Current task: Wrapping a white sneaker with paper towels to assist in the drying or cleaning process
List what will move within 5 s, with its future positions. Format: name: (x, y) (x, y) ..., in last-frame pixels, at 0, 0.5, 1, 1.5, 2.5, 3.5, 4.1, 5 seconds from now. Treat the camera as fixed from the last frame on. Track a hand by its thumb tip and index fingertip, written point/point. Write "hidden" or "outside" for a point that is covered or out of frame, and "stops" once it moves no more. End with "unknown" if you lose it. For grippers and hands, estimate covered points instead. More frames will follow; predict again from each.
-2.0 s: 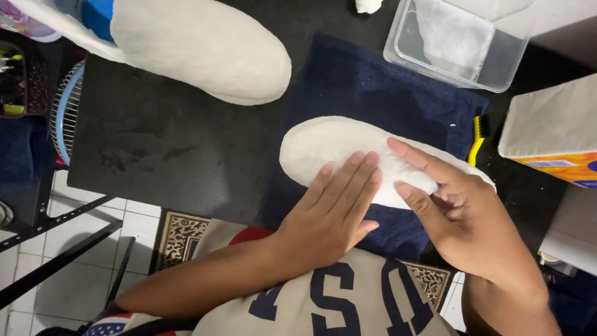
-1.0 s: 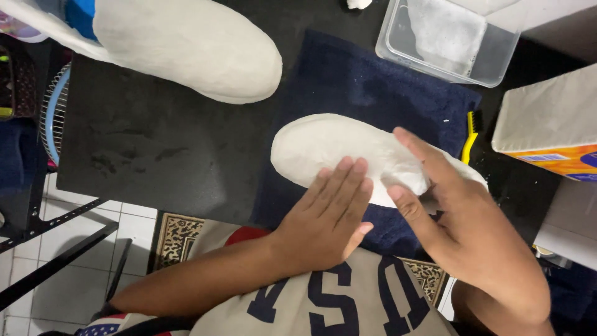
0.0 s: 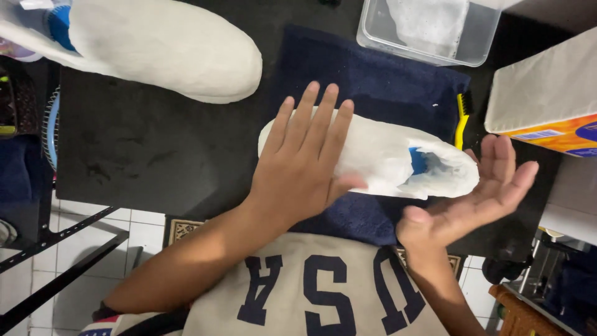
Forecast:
left hand: (371, 191)/(348, 107) (369, 196)/(348, 109) (372, 194)/(344, 114) (372, 195)/(345, 111) (382, 178)/(347, 112) (423, 196)/(438, 158) (391, 217)/(403, 142) (383, 204)/(359, 120)
right hand: (409, 209)/(533, 169) (369, 197)/(517, 161) (363, 198)/(517, 163) (369, 194)/(516, 159) (400, 203)/(418, 187) (417, 198)/(413, 191) (393, 198)/(428, 164) (405, 191)/(421, 148)

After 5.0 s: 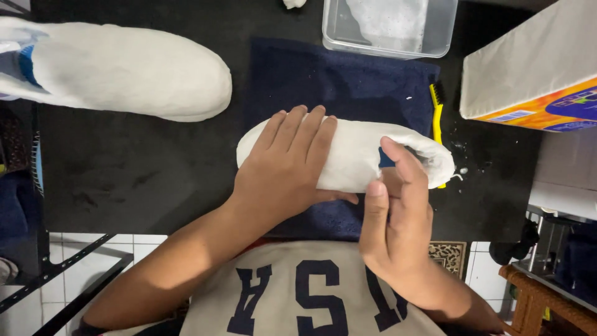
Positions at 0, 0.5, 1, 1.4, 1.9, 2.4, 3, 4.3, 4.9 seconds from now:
sneaker wrapped in white paper towels: (345, 155) (344, 154) (344, 154) (344, 155) (346, 151) (348, 150) (354, 123) (358, 116) (357, 115)
left hand: (364, 199)/(330, 120) (363, 207)/(328, 118) (359, 216)/(331, 113) (362, 207)/(335, 113) (358, 189)/(336, 114) (347, 206)/(322, 113) (367, 164)/(330, 78) (376, 152)/(336, 66) (378, 173)/(356, 60)
right hand: (378, 185)/(389, 142) (397, 165)/(419, 118) (422, 149)/(444, 107) (443, 176)/(477, 119) (363, 187)/(472, 133) (364, 186)/(477, 129) (386, 150)/(481, 75) (388, 144)/(492, 66) (385, 153)/(489, 68)

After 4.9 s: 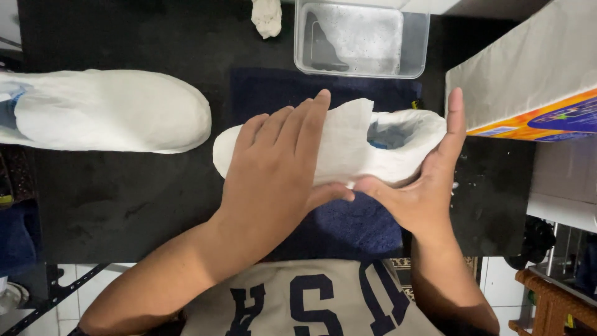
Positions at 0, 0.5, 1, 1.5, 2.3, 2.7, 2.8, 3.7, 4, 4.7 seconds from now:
left hand: (358, 200)/(322, 96) (352, 181)/(328, 99) (355, 190)/(378, 139) (361, 243)/(395, 178) (304, 215)/(276, 138) (340, 193)/(347, 138) (338, 198)/(347, 138) (360, 213)/(406, 162) (398, 220)/(415, 177) (467, 141)/(401, 124)
right hand: (361, 182)/(459, 94) (381, 165)/(447, 90) (384, 164)/(456, 100) (380, 162)/(455, 101) (382, 162)/(449, 99) (381, 163)/(451, 100) (381, 163)/(450, 100) (432, 151)/(451, 100) (431, 154)/(452, 100) (424, 154)/(450, 102)

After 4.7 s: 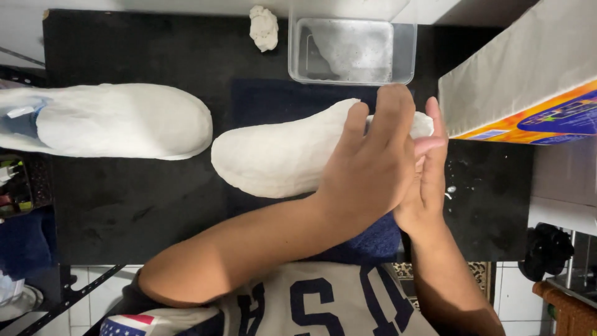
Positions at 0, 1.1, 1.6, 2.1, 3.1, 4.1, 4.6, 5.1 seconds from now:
sneaker wrapped in white paper towels: (317, 153) (323, 162) (315, 160) (315, 159) (313, 160) (304, 178) (302, 183) (306, 221)
left hand: (452, 143)/(389, 128) (281, 162)/(269, 123) (268, 148)/(263, 126) (265, 146)/(262, 125) (260, 151)/(261, 130) (271, 190)/(263, 138) (266, 193)/(270, 147) (276, 280)/(283, 201)
right hand: (411, 156)/(436, 106) (447, 151)/(406, 112) (425, 163)/(411, 114) (371, 193)/(415, 119) (440, 157)/(394, 124) (448, 172)/(393, 136) (428, 186)/(367, 155) (374, 195)/(351, 173)

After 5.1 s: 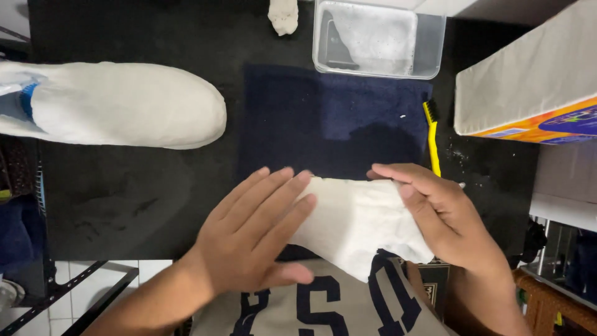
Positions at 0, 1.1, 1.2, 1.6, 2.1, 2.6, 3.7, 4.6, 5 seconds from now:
sneaker wrapped in white paper towels: (336, 217) (336, 225) (337, 224) (336, 218) (333, 217) (332, 203) (334, 156) (319, 143) (313, 151)
left hand: (315, 280)/(317, 196) (346, 255)/(335, 179) (346, 253)/(335, 176) (345, 252)/(333, 171) (273, 227)/(292, 162) (257, 162)/(290, 155) (302, 212)/(262, 146) (373, 195)/(328, 134) (368, 199)/(325, 140)
right hand: (403, 190)/(377, 168) (338, 153)/(334, 149) (338, 151)/(334, 150) (414, 172)/(383, 155) (419, 171)/(381, 173) (448, 154)/(398, 140) (499, 198)/(416, 120) (377, 189)/(392, 142) (406, 188)/(379, 139)

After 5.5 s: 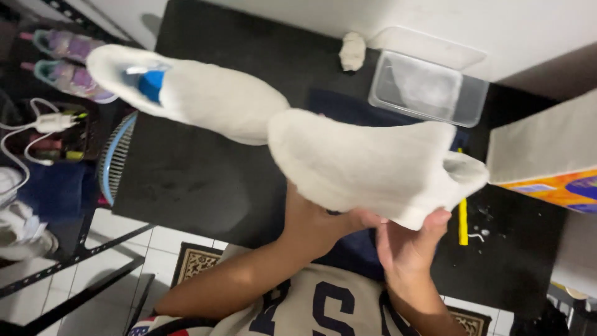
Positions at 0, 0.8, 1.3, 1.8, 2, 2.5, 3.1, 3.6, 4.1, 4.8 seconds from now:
sneaker wrapped in white paper towels: (375, 171) (380, 170) (384, 169) (382, 167) (379, 167) (373, 170) (372, 179) (379, 173) (385, 169) (387, 163)
left hand: (375, 214)/(319, 130) (334, 189)/(287, 100) (306, 196)/(298, 106) (292, 153)/(306, 101) (274, 140)/(301, 105) (259, 125)/(293, 111) (233, 141)/(277, 98) (238, 155)/(270, 88) (304, 149)/(295, 96) (337, 176)/(302, 95)
right hand: (445, 214)/(424, 155) (439, 220)/(438, 147) (448, 215)/(444, 151) (441, 217)/(446, 153) (434, 221)/(450, 154) (424, 226)/(455, 164) (422, 239)/(460, 181) (432, 228)/(456, 167) (443, 218)/(452, 161) (445, 215)/(446, 155)

